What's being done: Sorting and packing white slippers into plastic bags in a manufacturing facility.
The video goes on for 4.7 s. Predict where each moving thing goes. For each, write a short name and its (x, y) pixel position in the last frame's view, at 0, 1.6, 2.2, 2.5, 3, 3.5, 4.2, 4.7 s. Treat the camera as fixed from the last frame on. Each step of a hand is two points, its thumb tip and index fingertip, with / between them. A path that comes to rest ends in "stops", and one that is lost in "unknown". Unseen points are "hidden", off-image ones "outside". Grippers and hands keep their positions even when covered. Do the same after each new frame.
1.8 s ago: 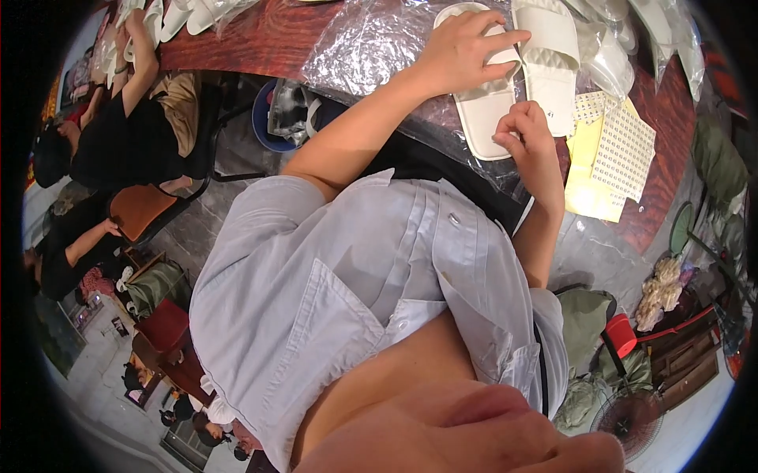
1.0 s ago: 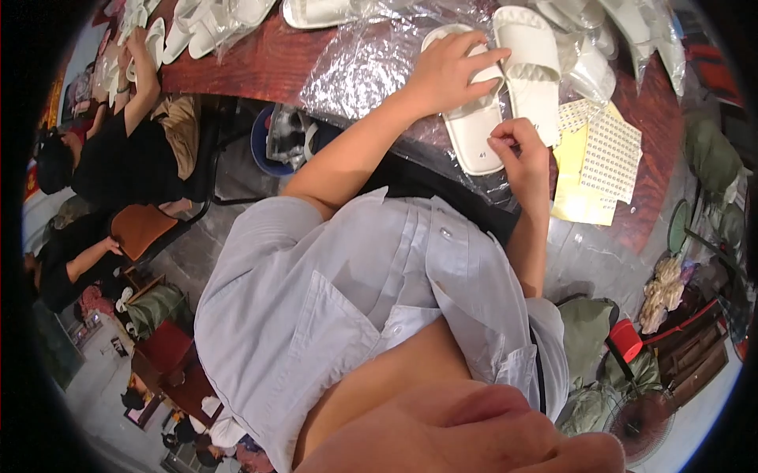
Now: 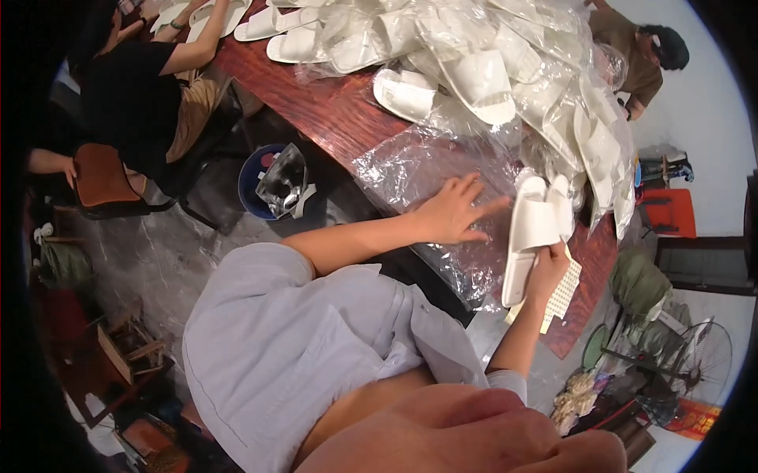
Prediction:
pair of white slippers: (476, 80) (484, 96) (447, 174) (446, 170) (442, 175) (430, 180) (462, 196) (466, 205)
clear plastic bag: (476, 78) (495, 99) (458, 183) (452, 183) (444, 188) (441, 194) (462, 205) (466, 214)
left hand: (485, 238)/(505, 203) (480, 251)/(499, 227) (476, 240)/(489, 212) (475, 258)/(480, 223) (461, 274)/(480, 240) (445, 267)/(470, 239) (438, 300)/(459, 301) (448, 153)/(464, 143)
right hand: (544, 248)/(545, 233) (550, 36)/(553, 52) (559, 208)/(545, 193) (513, 237)/(517, 213) (513, 248)/(517, 228) (439, 204)/(427, 160) (459, 194)/(462, 179) (465, 208)/(458, 182)

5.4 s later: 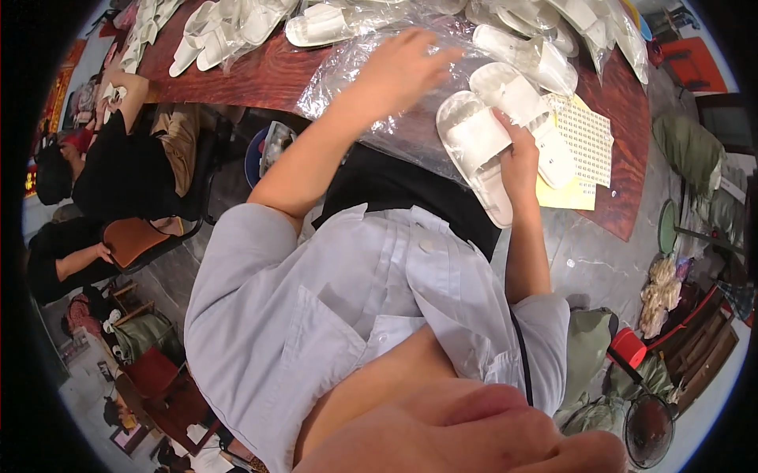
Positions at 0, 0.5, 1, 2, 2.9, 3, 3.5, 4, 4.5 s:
pair of white slippers: (502, 136) (553, 175) (347, 132) (476, 81) (474, 84) (472, 84) (464, 86) stops
clear plastic bag: (409, 83) (426, 99) hidden hidden hidden hidden hidden hidden hidden
left hand: (446, 82)/(466, 53) (464, 117)/(473, 84) (465, 112)/(473, 80) (415, 101)/(419, 73) (444, 101)/(452, 62) (438, 106)/(447, 65) (368, 116)/(365, 86) (366, 44)/(366, 35) (371, 26)/(372, 20)
right hand: (512, 149)/(496, 114) (561, 184)/(564, 157) (428, 201)/(404, 105) (472, 72)/(470, 39) (511, 118)/(517, 113) (511, 118)/(519, 113) (519, 118)/(524, 112) (516, 120)/(521, 110) (510, 117)/(515, 113)

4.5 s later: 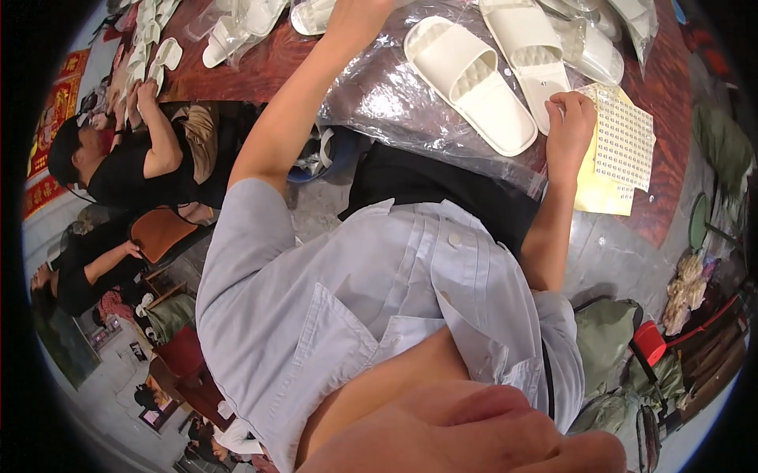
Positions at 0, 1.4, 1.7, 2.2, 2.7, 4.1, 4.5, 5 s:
pair of white slippers: (500, 71) (500, 71) (500, 71) (496, 64) (530, 66) hidden hidden hidden
pair of white slippers: hidden hidden hidden hidden outside outside outside (463, 52)
clear plastic bag: hidden hidden hidden hidden outside outside outside (491, 60)
left hand: (390, 3)/outside (479, 191)/(497, 177) (480, 200)/(500, 184) (499, 121)/(510, 115) (479, 76)/(480, 65) (544, 128)/(548, 88) (534, 138)/(548, 108) (527, 127)/(529, 88)
right hand: (551, 105)/(556, 102) (516, 137)/(521, 129) (515, 139)/(523, 127) (523, 103)/(520, 86) (551, 81)/(545, 68) outside outside (582, 37)/(572, 16)

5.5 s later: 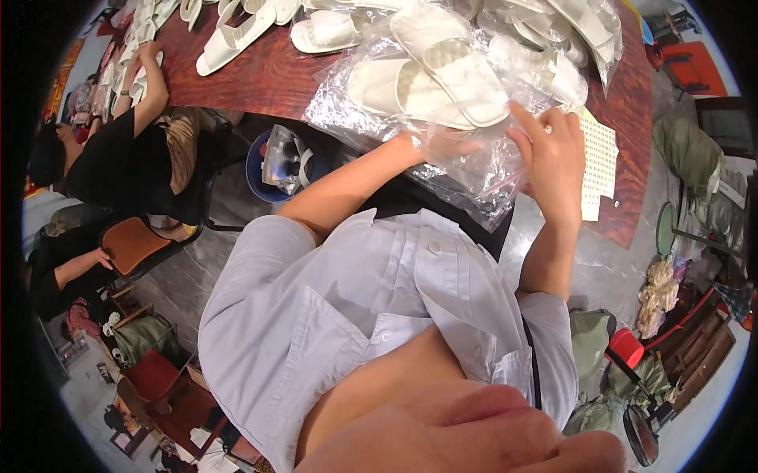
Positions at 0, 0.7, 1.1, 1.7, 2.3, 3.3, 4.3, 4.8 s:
pair of white slippers: (434, 73) (435, 78) (431, 71) (458, 90) (448, 109) (490, 130) (582, 175) (285, 158)
clear plastic bag: (450, 95) (450, 95) (450, 90) (487, 121) (446, 113) (443, 81) (451, 109) hidden
left hand: (483, 145)/(499, 114) (487, 150)/(497, 113) (487, 155)/(482, 131) (470, 125)/(470, 95) (409, 42)/(404, 6) (393, 5)/(386, 4) (473, 107)/(477, 73) (466, 103)/(477, 70)
right hand: (516, 137)/(516, 112) (504, 136)/(495, 111) (438, 107)/(420, 93) (483, 110)/(468, 98) (464, 120)/(434, 104) (484, 135)/(480, 127) (583, 175)/(585, 169) (307, 218)/(322, 165)

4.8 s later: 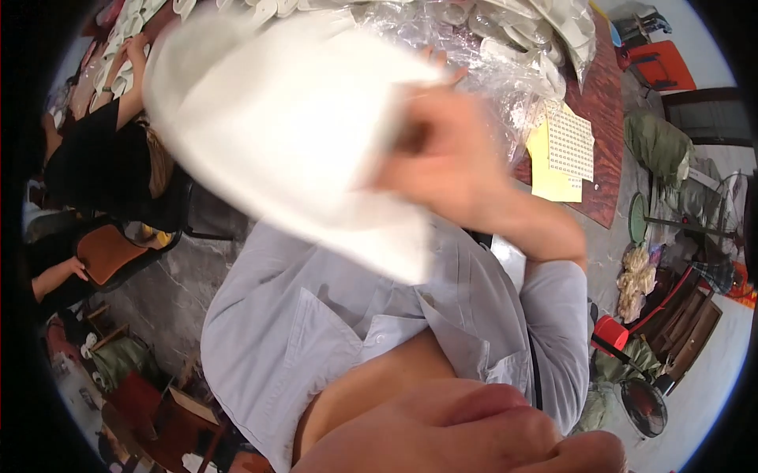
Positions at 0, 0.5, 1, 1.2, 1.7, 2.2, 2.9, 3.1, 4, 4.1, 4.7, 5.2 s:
pair of white slippers: (302, 136) (472, 82) (466, 96) (463, 98) (465, 93) (473, 84) stops
left hand: (452, 101)/(463, 70) (449, 83)/(454, 58) (421, 52)/(419, 32) (419, 65)/(421, 39) (415, 64)/(417, 45) (452, 124)/(463, 91) (453, 154)/(476, 130) stops
right hand: (343, 190)/(346, 142) (443, 75)/(469, 70) (464, 92)/(457, 72) (473, 99)/(457, 75) (483, 104)/(469, 71) (478, 102)/(459, 66) (486, 127)/(488, 119) (485, 128)/(488, 123) (490, 127)/(494, 125) (493, 137)/(497, 134) (481, 162)/(484, 155) (479, 176)/(480, 161)

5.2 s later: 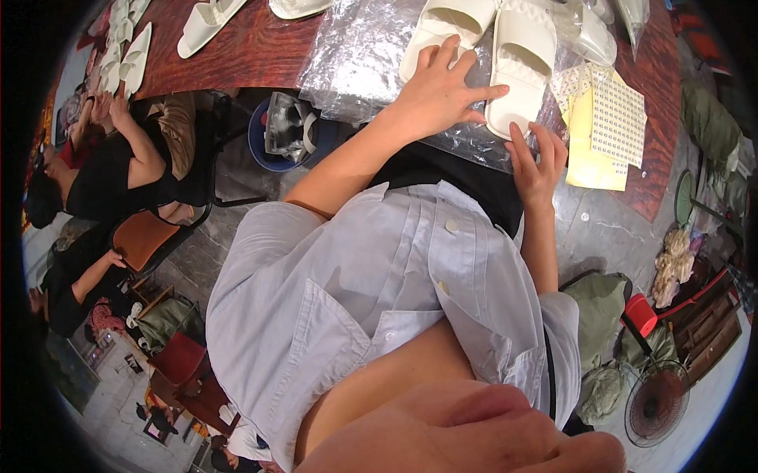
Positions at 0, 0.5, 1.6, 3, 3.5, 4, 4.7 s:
pair of white slippers: (486, 54) (486, 54) outside hidden hidden hidden hidden
bagged pair of white slippers: hidden hidden outside outside outside (473, 82) (461, 85)
left hand: (479, 117)/(508, 95) (485, 113)/(511, 90) (519, 145)/(544, 120) (514, 147)/(534, 124) (517, 141)/(535, 118) (504, 130)/(519, 100) (490, 121)/(501, 87)
right hand: (512, 145)/(513, 130) (520, 136)/(523, 120) outside outside unknown

